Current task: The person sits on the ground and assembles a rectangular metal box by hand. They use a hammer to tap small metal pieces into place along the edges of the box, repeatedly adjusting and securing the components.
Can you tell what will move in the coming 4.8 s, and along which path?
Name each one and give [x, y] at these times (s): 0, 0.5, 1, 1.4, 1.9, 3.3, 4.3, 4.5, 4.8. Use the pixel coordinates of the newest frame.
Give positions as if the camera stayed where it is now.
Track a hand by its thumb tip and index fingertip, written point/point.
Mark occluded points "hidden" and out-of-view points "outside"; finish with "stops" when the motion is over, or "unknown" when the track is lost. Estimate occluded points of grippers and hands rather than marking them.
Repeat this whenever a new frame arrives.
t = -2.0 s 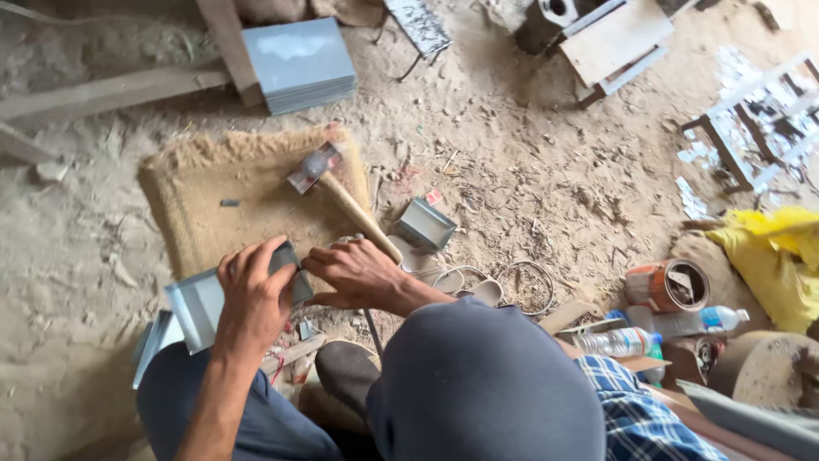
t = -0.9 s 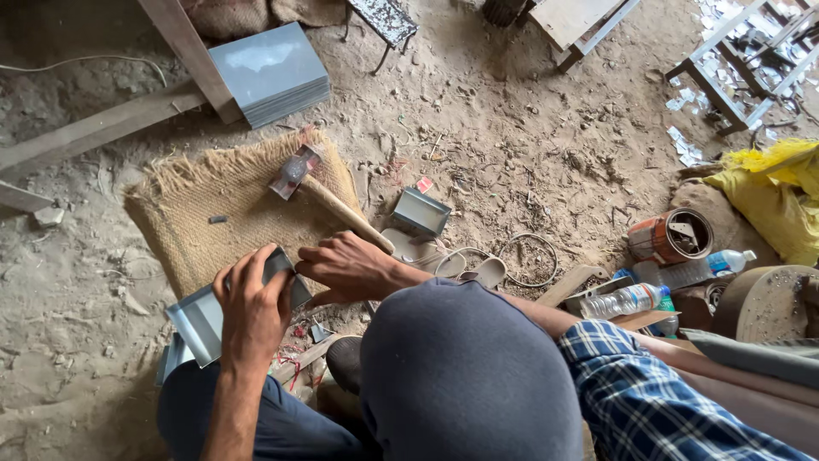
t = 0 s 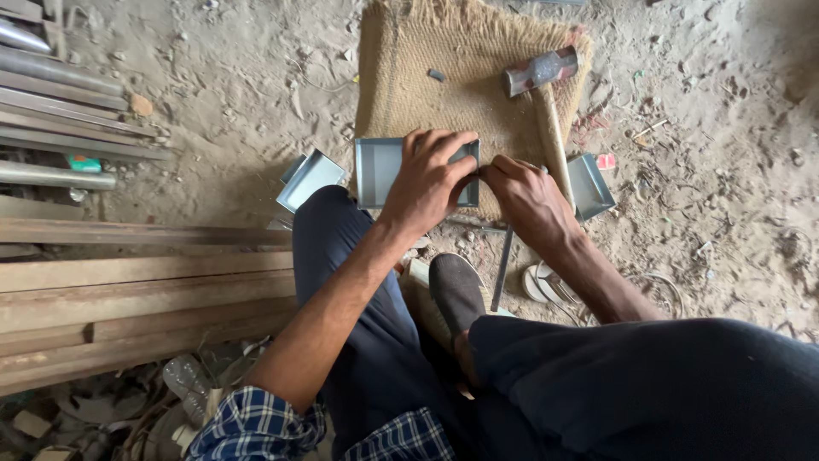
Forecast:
rectangular sheet-metal box: [407, 173] [403, 178] [406, 195] [410, 193] [407, 192] [410, 193] [410, 188] [406, 186] [405, 183]
ball-peen hammer with metal handle: [505, 251] [505, 251] [521, 212] [519, 193] [517, 188] [550, 166] [524, 209] [510, 221] [503, 232]
small metal piece with pin: hidden [468, 173] [466, 156] [468, 156] [468, 155] [467, 152] [476, 157] stops
left hand: [456, 180]/[470, 166] [469, 177]/[462, 170] [468, 161]/[456, 155] [470, 159]/[463, 157] [468, 161]/[461, 157] [468, 157]/[460, 158] [473, 164]/[467, 159] [472, 169]/[463, 160] [468, 161]/[463, 159]
right hand: [504, 183]/[489, 172] [500, 189]/[511, 175] [511, 230]/[521, 204] [523, 220]/[522, 179] [518, 208]/[515, 173] [547, 205]/[551, 163] [514, 223]/[524, 186] [499, 230]/[509, 187] [509, 188]/[507, 158]

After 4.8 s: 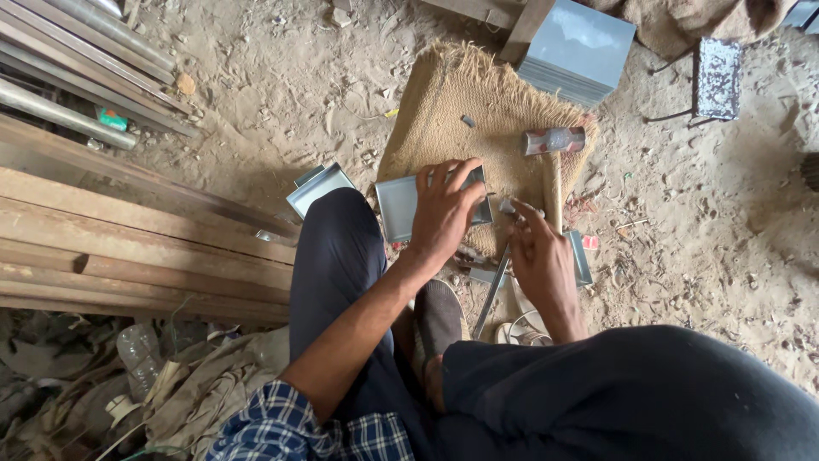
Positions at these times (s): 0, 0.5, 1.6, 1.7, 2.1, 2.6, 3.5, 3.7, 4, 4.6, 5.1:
small metal piece with pin: [486, 196] [491, 196] [493, 190] [495, 197] [479, 234] [469, 232] [467, 231] [468, 227] [468, 229] stops
left hand: [483, 198]/[479, 195] [482, 202]/[482, 198] [493, 196]/[488, 193] [491, 205]/[496, 195] [470, 243]/[469, 232] [460, 239]/[461, 225] [458, 232]/[463, 229] [460, 230]/[464, 228] [465, 238]/[464, 230] stops
right hand: [516, 229]/[519, 203] [498, 208]/[503, 188] [507, 195]/[504, 185] [508, 204]/[508, 190] [490, 228]/[487, 220] [481, 234]/[477, 231] [478, 233]/[477, 231] [475, 234]/[476, 228] [475, 235]/[476, 228] stops

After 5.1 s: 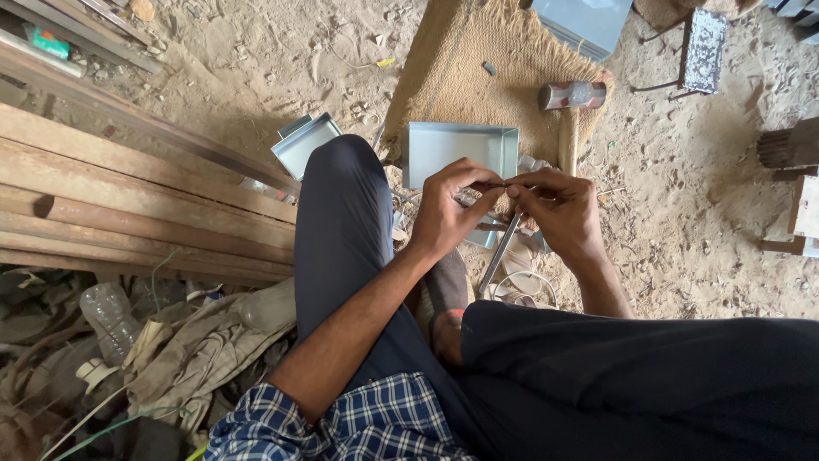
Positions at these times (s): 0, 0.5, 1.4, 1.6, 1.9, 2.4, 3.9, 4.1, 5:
small metal piece with pin: [504, 187] [504, 182] [507, 172] [502, 175] [503, 181] [503, 181] [515, 169] [505, 180] [501, 178]
left hand: [497, 195]/[499, 184] [497, 191]/[499, 181] [496, 190]/[496, 172] [489, 190]/[487, 174] [489, 192]/[488, 174] [493, 194]/[491, 177] [492, 177]/[496, 165] [496, 184]/[501, 172] [496, 191]/[497, 188]
right hand: [513, 192]/[511, 183] [512, 187]/[512, 179] [520, 178]/[519, 160] [519, 179]/[516, 161] [519, 182]/[516, 165] [517, 180]/[511, 166] [532, 179]/[535, 161] [518, 193]/[514, 181] [511, 189]/[507, 176]

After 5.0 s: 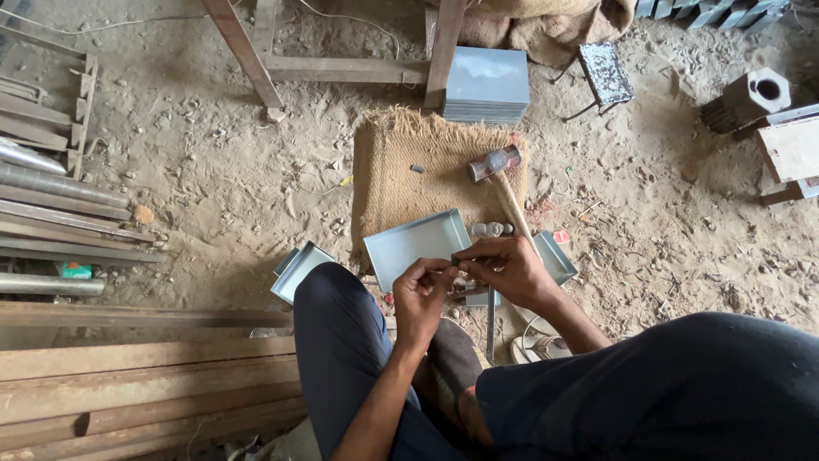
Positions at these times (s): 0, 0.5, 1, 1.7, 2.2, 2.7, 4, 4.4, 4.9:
small metal piece with pin: [454, 260] [454, 264] [456, 260] [461, 263] [462, 260] [458, 264] [460, 267] [454, 265] [460, 230]
left hand: [455, 272]/[455, 269] [460, 275]/[460, 278] [458, 272]/[456, 270] [443, 268]/[438, 272] [438, 267]/[443, 267] [458, 274]/[456, 266] [458, 274]/[457, 266] [450, 268]/[448, 262] [460, 233]/[460, 230]
right hand: [466, 266]/[459, 256] [465, 274]/[456, 261] [466, 271]/[456, 252] [470, 267]/[472, 255] [473, 267]/[474, 257] [469, 269]/[468, 256] [472, 271]/[470, 260] [476, 279]/[467, 261] [521, 313]/[512, 315]

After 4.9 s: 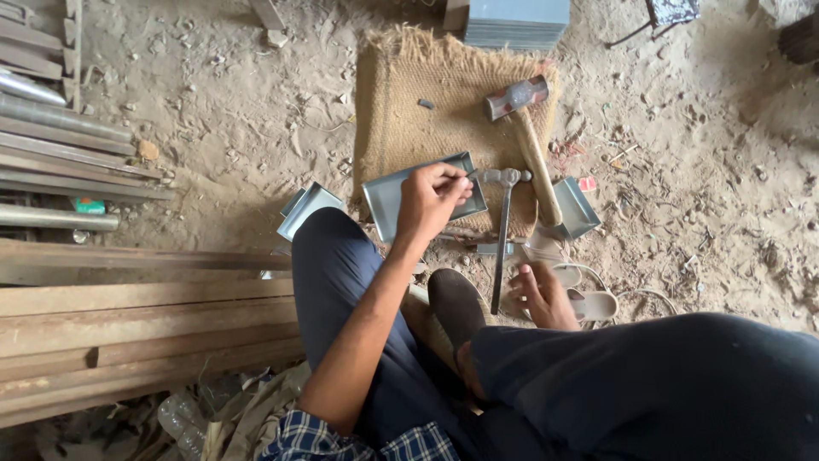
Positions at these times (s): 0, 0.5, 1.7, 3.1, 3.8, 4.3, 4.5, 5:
ball-peen hammer with metal handle: [503, 230] [504, 233] [529, 201] [596, 180] [527, 198] [525, 196] [567, 186] [521, 207]
right hand: [524, 268]/[516, 269] [513, 260]/[483, 266] [545, 251]/[537, 263] [579, 237]/[574, 245] [538, 252]/[539, 253] [545, 247]/[551, 245] [560, 247]/[564, 240] [538, 258]/[541, 249]

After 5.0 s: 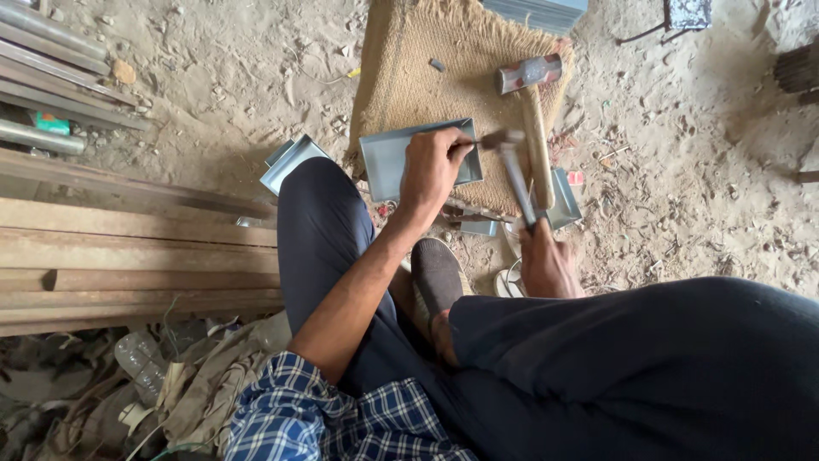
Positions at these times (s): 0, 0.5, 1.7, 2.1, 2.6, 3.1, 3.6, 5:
ball-peen hammer with metal handle: [518, 186] [538, 170] [491, 211] stops
small metal piece with pin: [470, 142] [466, 143] [470, 200] [469, 208] [476, 221] [481, 220] [478, 214] [471, 207]
left hand: [471, 144]/[469, 141] [470, 142]/[469, 138] [462, 207]/[467, 194] [465, 212]/[469, 203] [473, 233]/[478, 218] [477, 231]/[480, 219] [475, 231]/[477, 210] [468, 217]/[471, 198]
right hand: [527, 239]/[531, 231] [544, 230]/[546, 230] [484, 212]/[480, 196] [475, 219]/[477, 207] [485, 222]/[490, 213] [488, 224]/[490, 216] [489, 223]/[488, 217] [484, 214]/[484, 201]

